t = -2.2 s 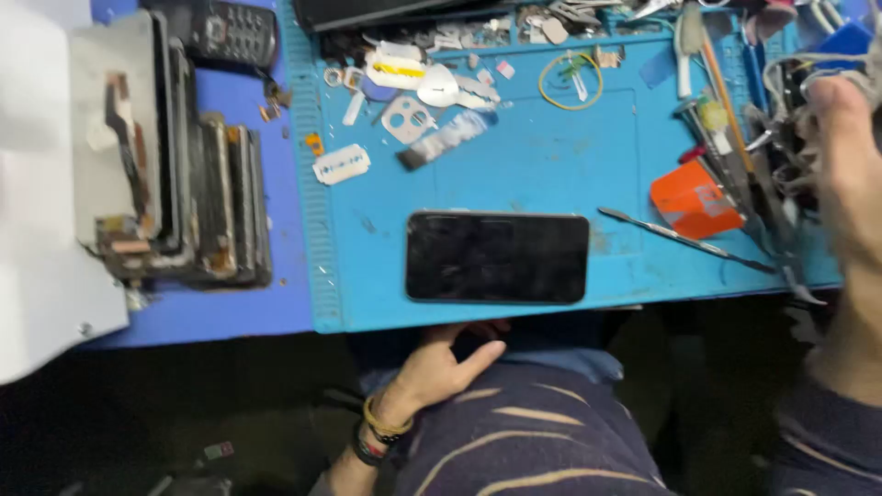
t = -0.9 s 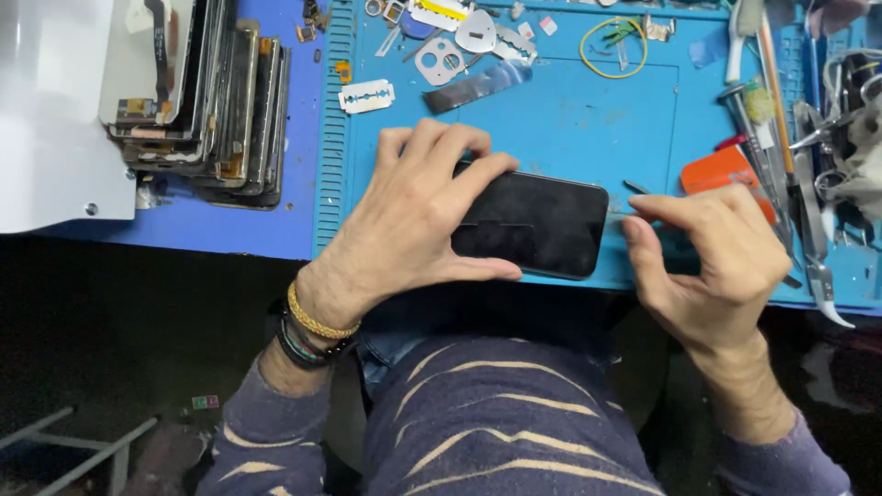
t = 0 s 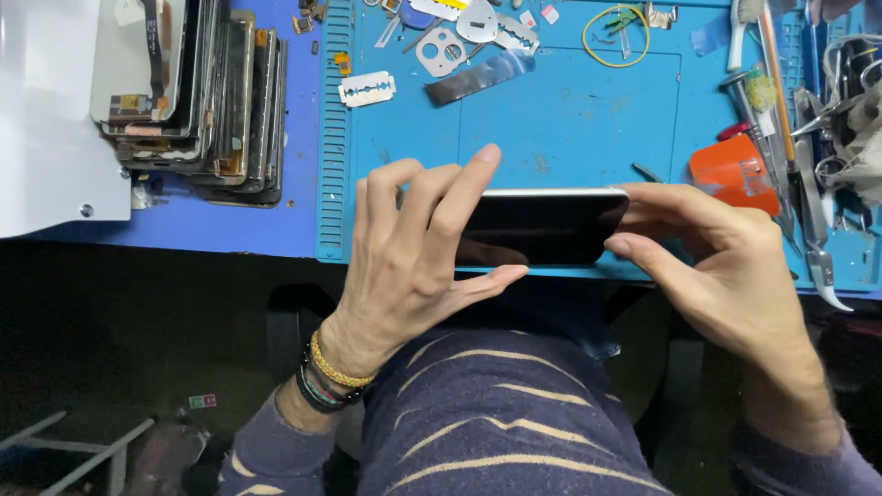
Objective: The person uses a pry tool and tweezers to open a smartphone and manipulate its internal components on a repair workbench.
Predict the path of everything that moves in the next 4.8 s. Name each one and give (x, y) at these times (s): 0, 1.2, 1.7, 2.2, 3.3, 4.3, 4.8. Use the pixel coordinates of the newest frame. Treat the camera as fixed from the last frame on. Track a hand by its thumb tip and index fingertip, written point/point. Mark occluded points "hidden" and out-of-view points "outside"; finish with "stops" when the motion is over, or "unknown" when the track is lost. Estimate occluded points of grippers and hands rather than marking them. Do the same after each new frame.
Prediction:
black-screen smartphone with silver frame: (515, 227) (530, 160) (523, 147) (540, 162) (553, 156) (543, 156) (494, 164)
left hand: (516, 274)/(492, 162) (548, 244)/(400, 48) (448, 67)/(545, 98) (528, 74)/(500, 60) (588, 185)/(493, 64) (524, 170)/(531, 81) (518, 235)/(537, 87)
right hand: (620, 244)/(624, 196) (693, 175)/(607, 153) (657, 209)/(683, 195) (667, 199)/(655, 198) (683, 207)/(701, 179) (660, 209)/(665, 189) (836, 203)/(844, 190)

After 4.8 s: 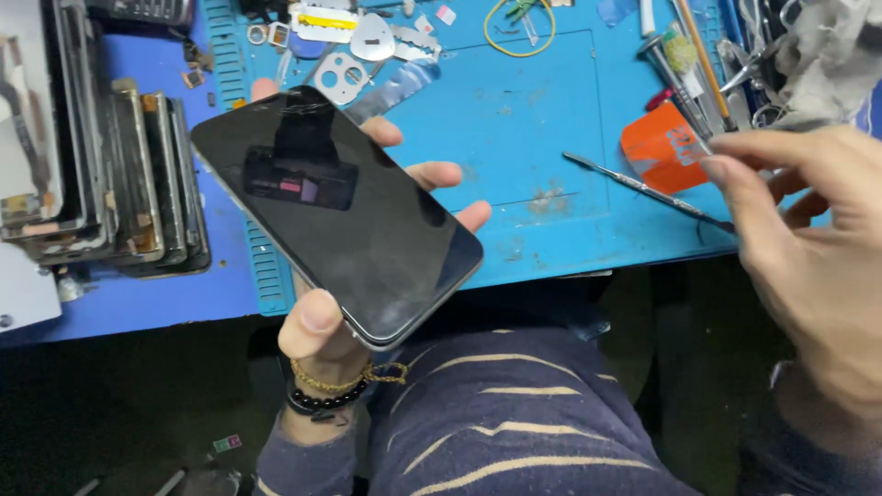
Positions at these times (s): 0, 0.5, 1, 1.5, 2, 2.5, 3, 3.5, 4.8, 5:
black-screen smartphone with silver frame: (338, 214) (334, 202) (354, 193) (349, 193) (300, 234) (316, 252) (355, 308) (344, 304) (367, 336) (399, 277)
thin metal pry tool: (650, 193) (655, 179) (625, 176) (625, 208) (643, 204) (638, 155) (659, 173) (660, 173) (648, 213) (681, 189)
left hand: (326, 308)/(365, 125) (256, 264)/(343, 131) (262, 246)/(391, 143) (286, 242)/(370, 136) (378, 357)/(349, 134) (460, 344)/(351, 180) (89, 292)/(338, 233) (70, 301)/(325, 229) (445, 446)/(399, 278) (453, 381)/(409, 227)
right hand: (718, 167)/(723, 152) (667, 223)/(689, 219) (620, 170)/(600, 154) (615, 208)/(607, 186) (609, 192)/(609, 175) (583, 152)/(594, 138) (574, 174)/(577, 159) (585, 163)/(577, 166) (584, 220)/(606, 225) (620, 192)/(643, 192)

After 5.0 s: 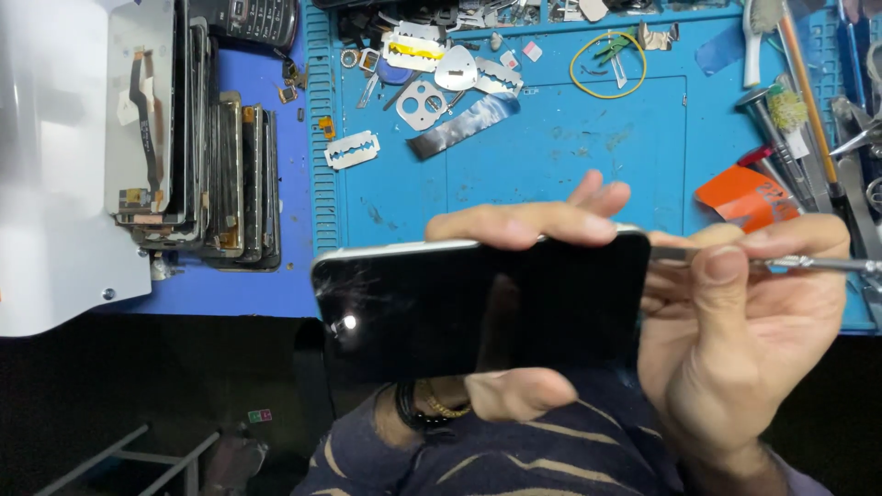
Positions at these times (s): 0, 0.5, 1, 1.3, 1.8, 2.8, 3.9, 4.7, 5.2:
black-screen smartphone with silver frame: (482, 310) (581, 250) (594, 266) (585, 257) (573, 261) (562, 264) (555, 267) (567, 281) (560, 270)
thin metal pry tool: (799, 262) (868, 224) (867, 285) (856, 303) (835, 312) (866, 316) (802, 413) (789, 380) (874, 355)
left hand: (522, 420)/(499, 264) (551, 323)/(470, 137) (600, 311)/(644, 222) (640, 283)/(668, 251) (644, 293)/(668, 253) (651, 273)/(659, 242) (628, 273)/(648, 258) (623, 313)/(681, 245) (617, 290)/(667, 241)
right hand: (725, 255)/(750, 255) (788, 207)/(817, 205) (773, 259)/(829, 256) (762, 266)/(764, 283) (741, 278)/(745, 287) (820, 283)/(811, 292) (733, 343)/(723, 302) (757, 327)/(751, 294) (767, 310)/(753, 266)

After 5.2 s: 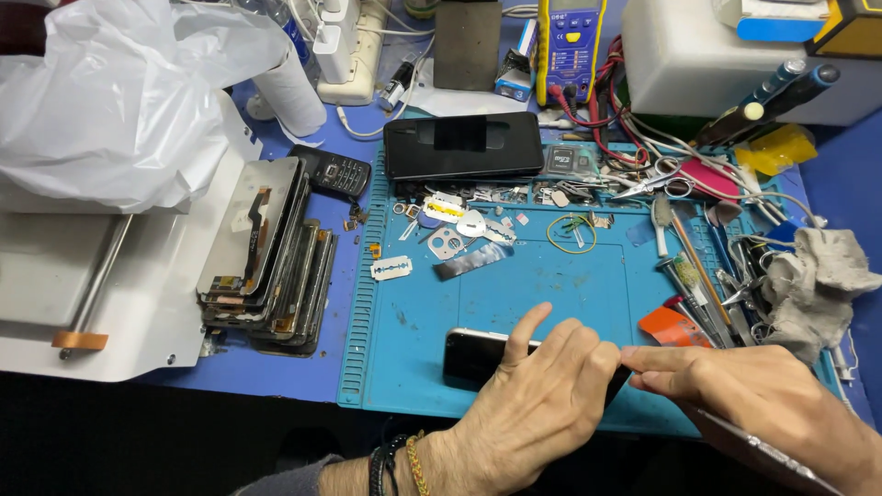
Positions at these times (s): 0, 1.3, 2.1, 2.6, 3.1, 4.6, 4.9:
thin metal pry tool: (740, 434) (740, 432) (698, 449) (672, 461) (713, 441) (629, 432) (628, 419)
left hand: (577, 388)/(606, 350) (559, 405)/(549, 352) (538, 412)/(536, 355) (537, 414)/(536, 361) (537, 416)/(535, 359) stops
right hand: (675, 405)/(661, 372) (681, 412)/(645, 393) (635, 395)/(631, 380) (610, 394)/(607, 383) (637, 385)/(611, 363) (582, 389)/(565, 366) (568, 374)/(560, 363)

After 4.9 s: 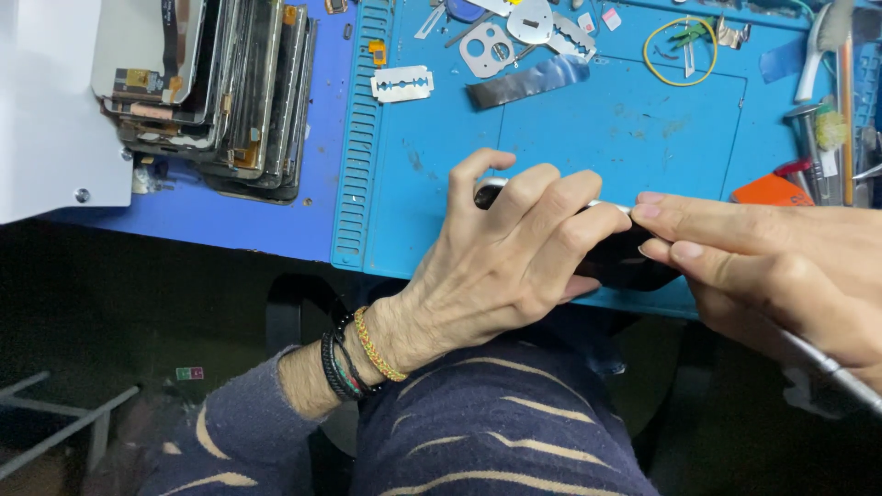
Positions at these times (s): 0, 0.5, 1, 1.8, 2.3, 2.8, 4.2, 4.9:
black-screen smartphone with silver frame: (587, 234) (587, 234) (583, 233) (584, 231) (583, 232) (581, 232) (547, 243) (547, 243)
thin metal pry tool: (780, 331) (763, 349) (767, 315) (766, 276) (751, 301) (738, 314) (721, 335) (730, 280)
left hand: (580, 282)/(609, 219) (581, 281)/(607, 215) (590, 283)/(612, 224) (582, 280)/(604, 233) (592, 272)/(604, 234) (590, 267)/(597, 227) (557, 287)/(526, 183) (558, 281)/(523, 191)
right hand: (674, 250)/(683, 237) (677, 259)/(683, 248) (670, 233)/(675, 223) (677, 233)/(652, 221) (647, 239)/(658, 224) (645, 241)/(644, 231) (625, 251)/(624, 234) (636, 208)/(611, 215)

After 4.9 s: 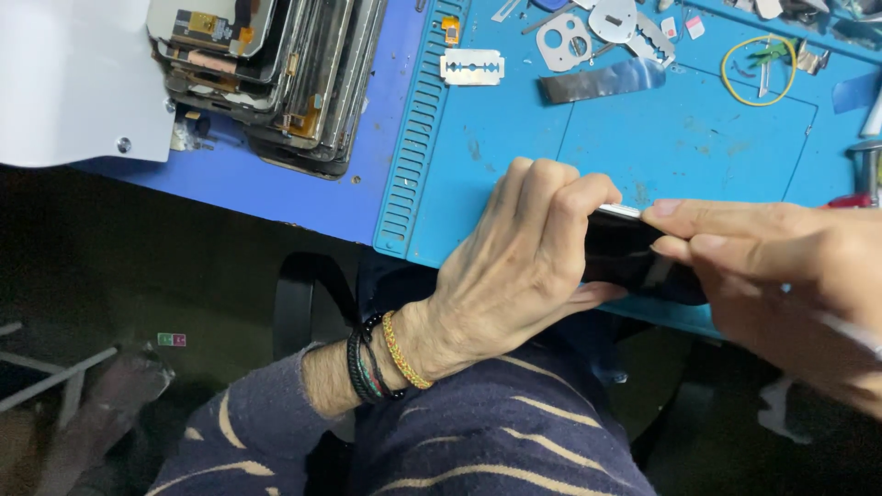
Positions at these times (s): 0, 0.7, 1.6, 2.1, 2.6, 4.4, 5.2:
black-screen smartphone with silver frame: (615, 248) (619, 246) (631, 252) (629, 249) (624, 253) (668, 253) (648, 261)
thin metal pry tool: (799, 306) (788, 347) (822, 315) (812, 282) (792, 266) (850, 327) hidden
left hand: (611, 288)/(608, 191) (614, 290)/(615, 189) (623, 295)/(617, 188) (619, 287)/(624, 189) (623, 291)/(627, 193) (629, 305)/(686, 202) (614, 324)/(671, 148)
right hand: (705, 223)/(677, 228) (686, 256)/(686, 238) (755, 260)/(717, 237) (709, 241)/(685, 221) (683, 221)/(686, 227) (851, 350)/outside (689, 316)/(698, 201)

